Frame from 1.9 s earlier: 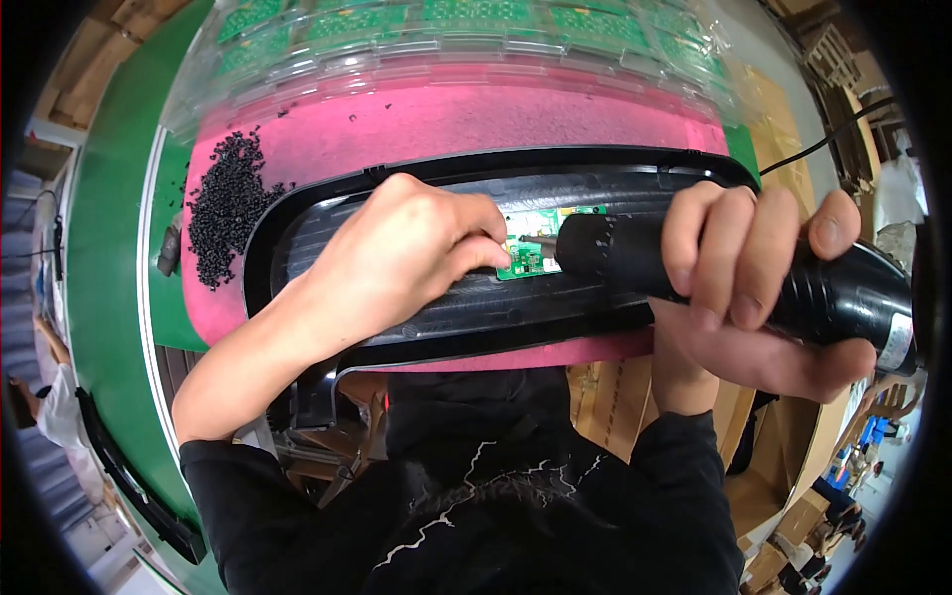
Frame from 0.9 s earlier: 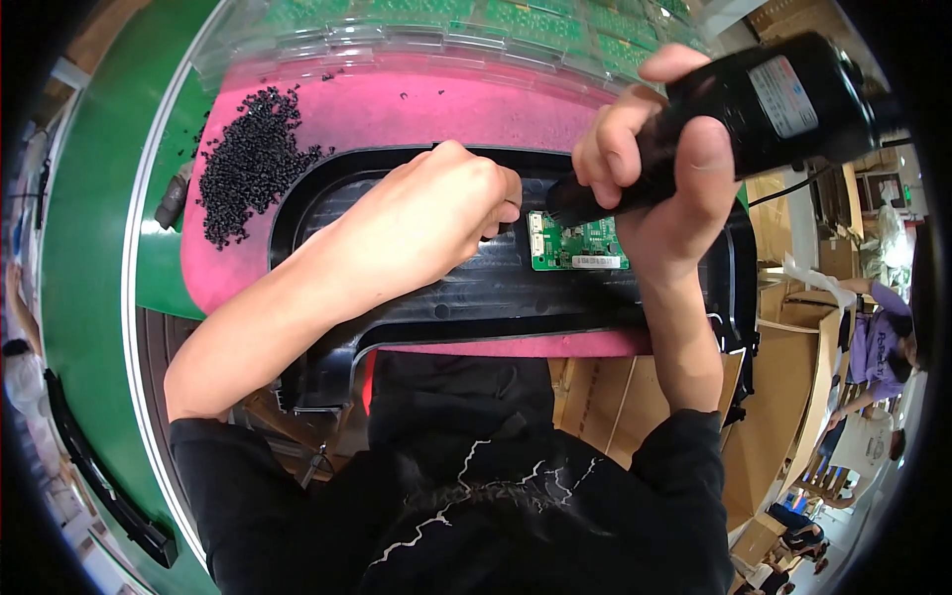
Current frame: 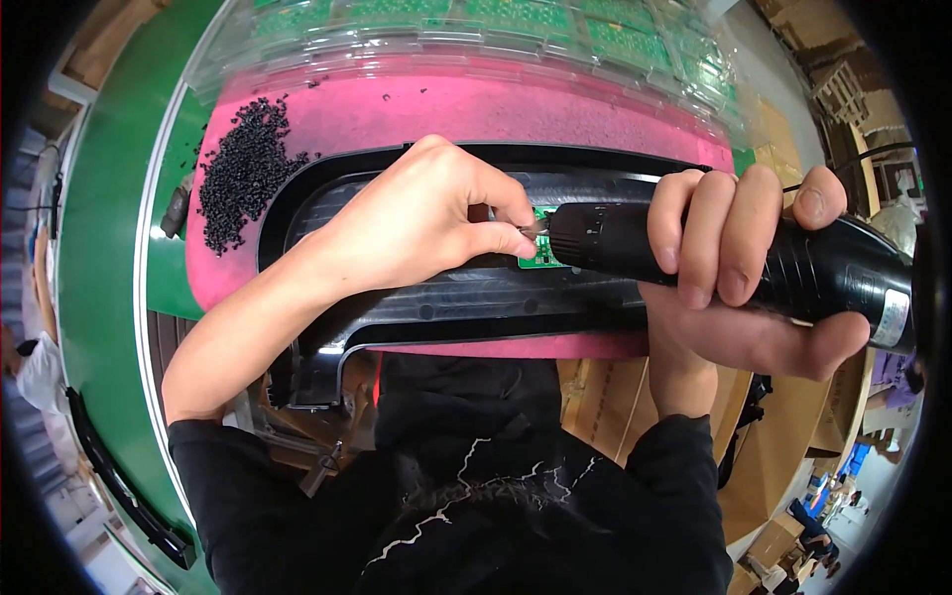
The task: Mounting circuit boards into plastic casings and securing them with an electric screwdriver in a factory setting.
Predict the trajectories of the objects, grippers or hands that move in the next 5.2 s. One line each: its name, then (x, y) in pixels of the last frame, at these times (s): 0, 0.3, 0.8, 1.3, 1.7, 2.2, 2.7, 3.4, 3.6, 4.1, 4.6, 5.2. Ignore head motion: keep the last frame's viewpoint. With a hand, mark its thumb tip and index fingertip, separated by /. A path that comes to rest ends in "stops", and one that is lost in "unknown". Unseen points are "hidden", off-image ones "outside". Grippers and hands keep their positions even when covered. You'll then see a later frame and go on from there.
black electric screwdriver: (736, 256) (743, 241) (730, 234) (716, 207) (754, 239) (777, 248) (796, 216) (696, 155) (694, 152) (688, 117) stops
black plastic casing: (513, 275) (513, 275) (513, 275) (513, 275) (513, 275) (513, 275) (513, 275) (513, 275) (513, 275) (539, 235) (511, 237) (44, 195)
left hand: (526, 246)/(522, 227) (529, 239)/(524, 223) (514, 202)/(521, 185) (516, 196)/(490, 205) (522, 257)/(510, 232) (555, 270)/(547, 228) (526, 278)/(543, 188) (512, 232)/(526, 186) (398, 136)/(408, 106) (314, 349)/(313, 352) (198, 386)/(207, 365) (89, 406)/(80, 373)
right hand: (858, 386)/(829, 208) (856, 356)/(769, 152) (785, 371)/(673, 145) (691, 313)/(562, 146) (875, 333)/(817, 166) (891, 348)/(865, 185) (852, 252)/(776, 149) (708, 211)/(701, 124) (719, 206)/(718, 138) (828, 168)/(827, 130) outside (782, 498)/(812, 493)

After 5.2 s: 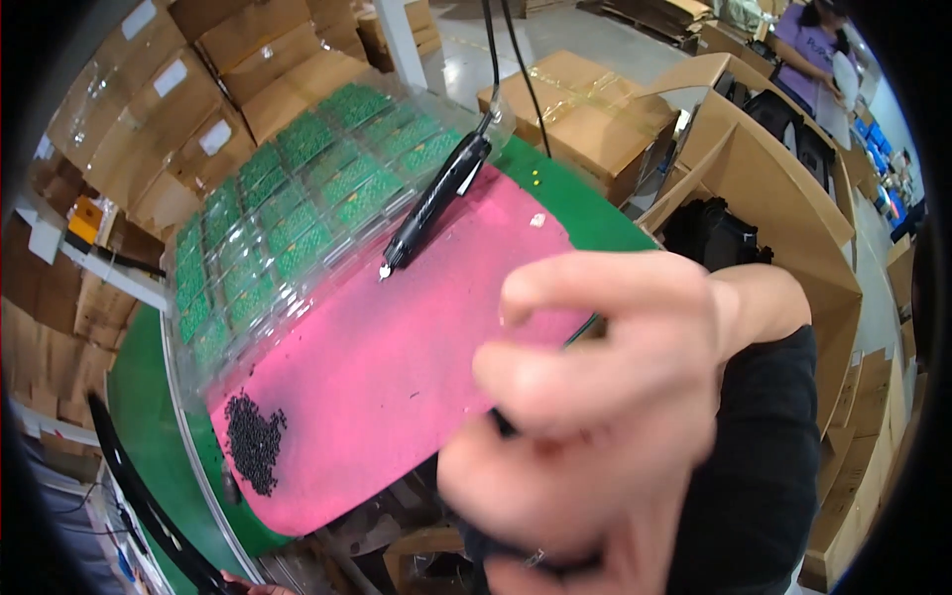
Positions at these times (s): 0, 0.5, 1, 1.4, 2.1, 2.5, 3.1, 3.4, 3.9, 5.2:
black plastic casing: (149, 506) hidden hidden hidden hidden hidden outside stops
black plastic casing: hidden (720, 269) (716, 266) (718, 268) (748, 155) (489, 306) (436, 353) (433, 357) (434, 376) (446, 353)
left hand: outside (202, 585)/(195, 567) (247, 521)/(240, 486) (303, 470)/(283, 472) (338, 462)/(343, 455) (334, 479)/(341, 460) (306, 479)/(316, 485) (301, 489)/(318, 499) (310, 493)/(313, 508) (305, 478)/(279, 467)
right hand: (540, 451)/(518, 442) (716, 208)/(721, 178) (699, 315)/(731, 293) (727, 306)/(732, 318) (793, 165)/(770, 158) (499, 357)/(493, 326) (362, 175)/(353, 155) (322, 162)/(313, 140) (304, 163)/(292, 152) (308, 396)/(232, 273)

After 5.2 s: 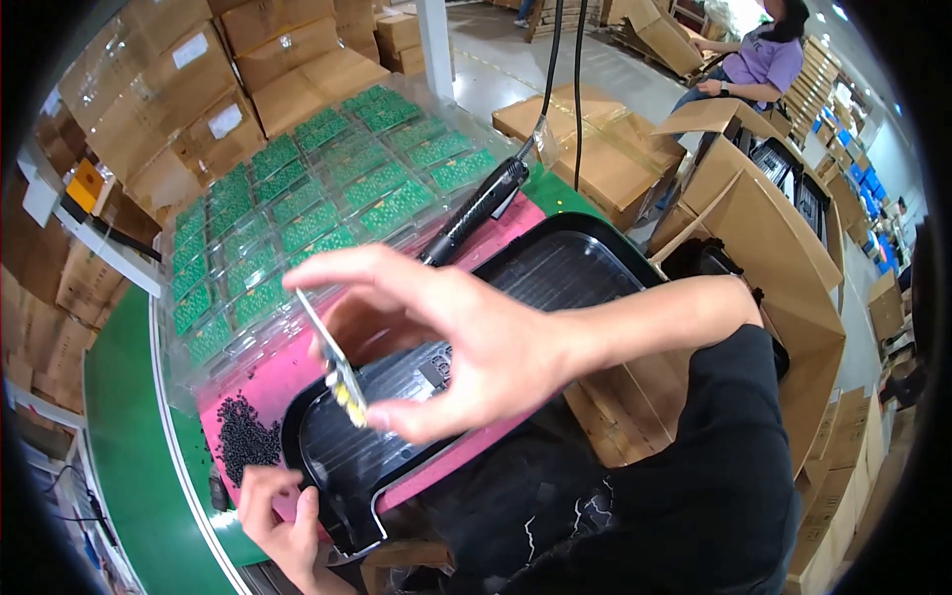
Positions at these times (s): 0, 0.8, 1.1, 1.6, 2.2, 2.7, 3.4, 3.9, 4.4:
black electric screwdriver: (476, 211) (476, 211) (476, 211) (476, 211) (476, 211) (470, 217) (433, 185) (503, 272) (524, 320)
green circuit board: (333, 357) (465, 358) stops
left hand: (324, 487)/(294, 474) (437, 405)/(416, 356) (443, 403)/(423, 360) (444, 400)/(423, 355) (288, 410)/(278, 390) (267, 454)/(255, 426) (253, 436)/(252, 426) (396, 355)/(397, 336) (428, 360)/(422, 350)
right hand: (381, 417)/(303, 274) (519, 354)/(491, 307) (518, 355)/(490, 312) (516, 353)/(489, 311) (536, 271)/(522, 208) (494, 189)/(493, 167) (420, 140)/(398, 143) (631, 154)/(484, 145) (752, 288)/(613, 220)

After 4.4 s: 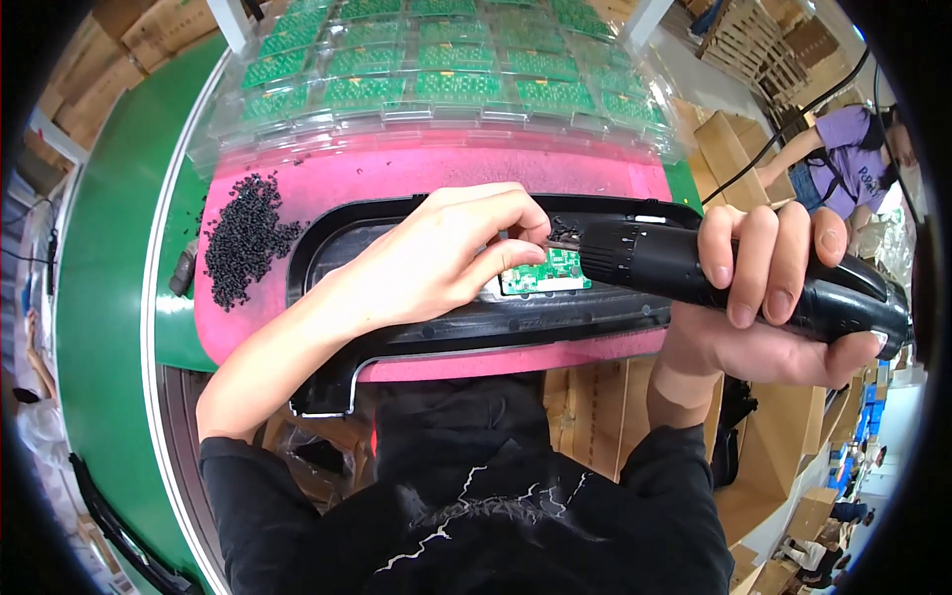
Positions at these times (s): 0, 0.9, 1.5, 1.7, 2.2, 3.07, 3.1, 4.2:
black electric screwdriver: (736, 275) (740, 228) (717, 185) (710, 169) (732, 190) (694, 245) (686, 244) (579, 186)
left hand: (522, 251)/(522, 236) (493, 220)/(494, 219) (503, 281)/(495, 269) (492, 291)/(491, 274) (496, 286)/(494, 270) (501, 249)/(516, 240) (499, 249)/(516, 240) (484, 244)/(473, 235)
right hand: (868, 378)/(835, 252) (836, 262)/(728, 176) (710, 160)/(653, 148) (667, 148)/(632, 148) (706, 173)/(654, 156) (858, 337)/(783, 209) (857, 337)/(779, 211) (777, 201)/(654, 136)

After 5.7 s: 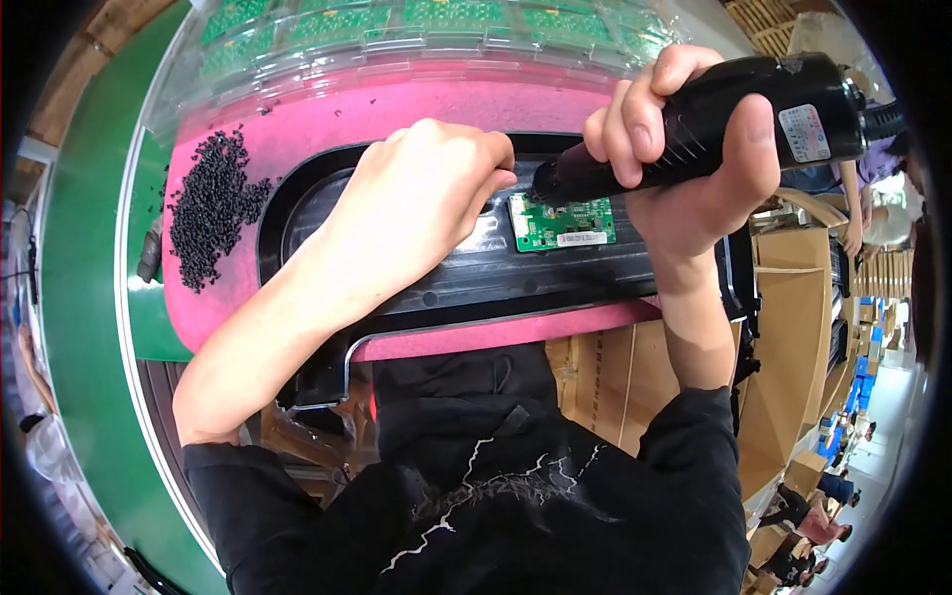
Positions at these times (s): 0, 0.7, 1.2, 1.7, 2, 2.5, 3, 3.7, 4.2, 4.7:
black electric screwdriver: (699, 131) (749, 205) (731, 214) (703, 177) (728, 228) (771, 272) (774, 217) (667, 91) (680, 89) (655, 103)
black plastic casing: (513, 250) (513, 250) (513, 250) (513, 250) (513, 250) (513, 250) (513, 250) (513, 250) (489, 211) outside
green circuit board: (562, 222) (562, 222) (562, 222) (562, 222) (562, 222) (562, 222) (574, 226) (558, 224) (495, 211) hidden
left hand: (501, 178)/(493, 165) (522, 203)/(524, 184) (532, 200)/(533, 192) (527, 163)/(494, 171) (502, 232)/(492, 209) (540, 270)/(540, 239) (501, 250)/(523, 189) (495, 233)/(523, 184) (333, 184)/(325, 156) (191, 301)/(168, 297)
right hand: (778, 112)/(655, 76) (899, 304)/(819, 146) (863, 283)/(731, 158) (733, 269)/(597, 141) (828, 327)/(676, 169) (879, 388)/(853, 257) (843, 245)/(762, 167) (728, 164)/(695, 127) (732, 80)/(720, 85) (812, 285)/(830, 283)

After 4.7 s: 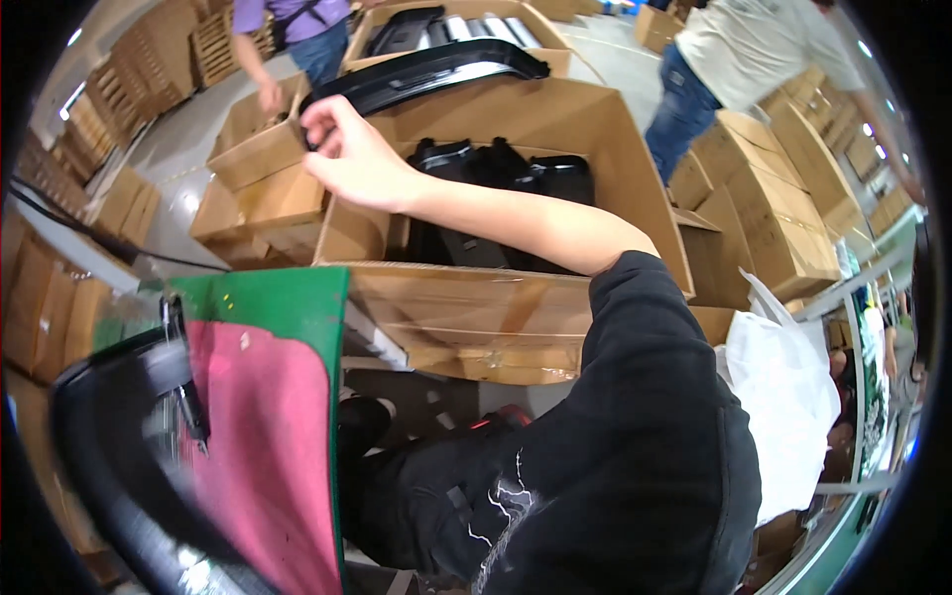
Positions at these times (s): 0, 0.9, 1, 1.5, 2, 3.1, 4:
black plastic casing: (454, 223) (428, 225) (432, 221) (452, 213) (324, 440) (302, 529) (278, 550)
green circuit board: hidden hidden hidden hidden hidden (95, 375) (276, 460)
left hand: outside outside outside outside outside outside (264, 572)/(221, 550)
right hand: (284, 183)/(284, 145) (469, 287)/(477, 265) (477, 279)/(482, 271) (465, 196)/(467, 204) (352, 538)/(371, 541) (114, 364)/(93, 375) (231, 511)/(189, 490)

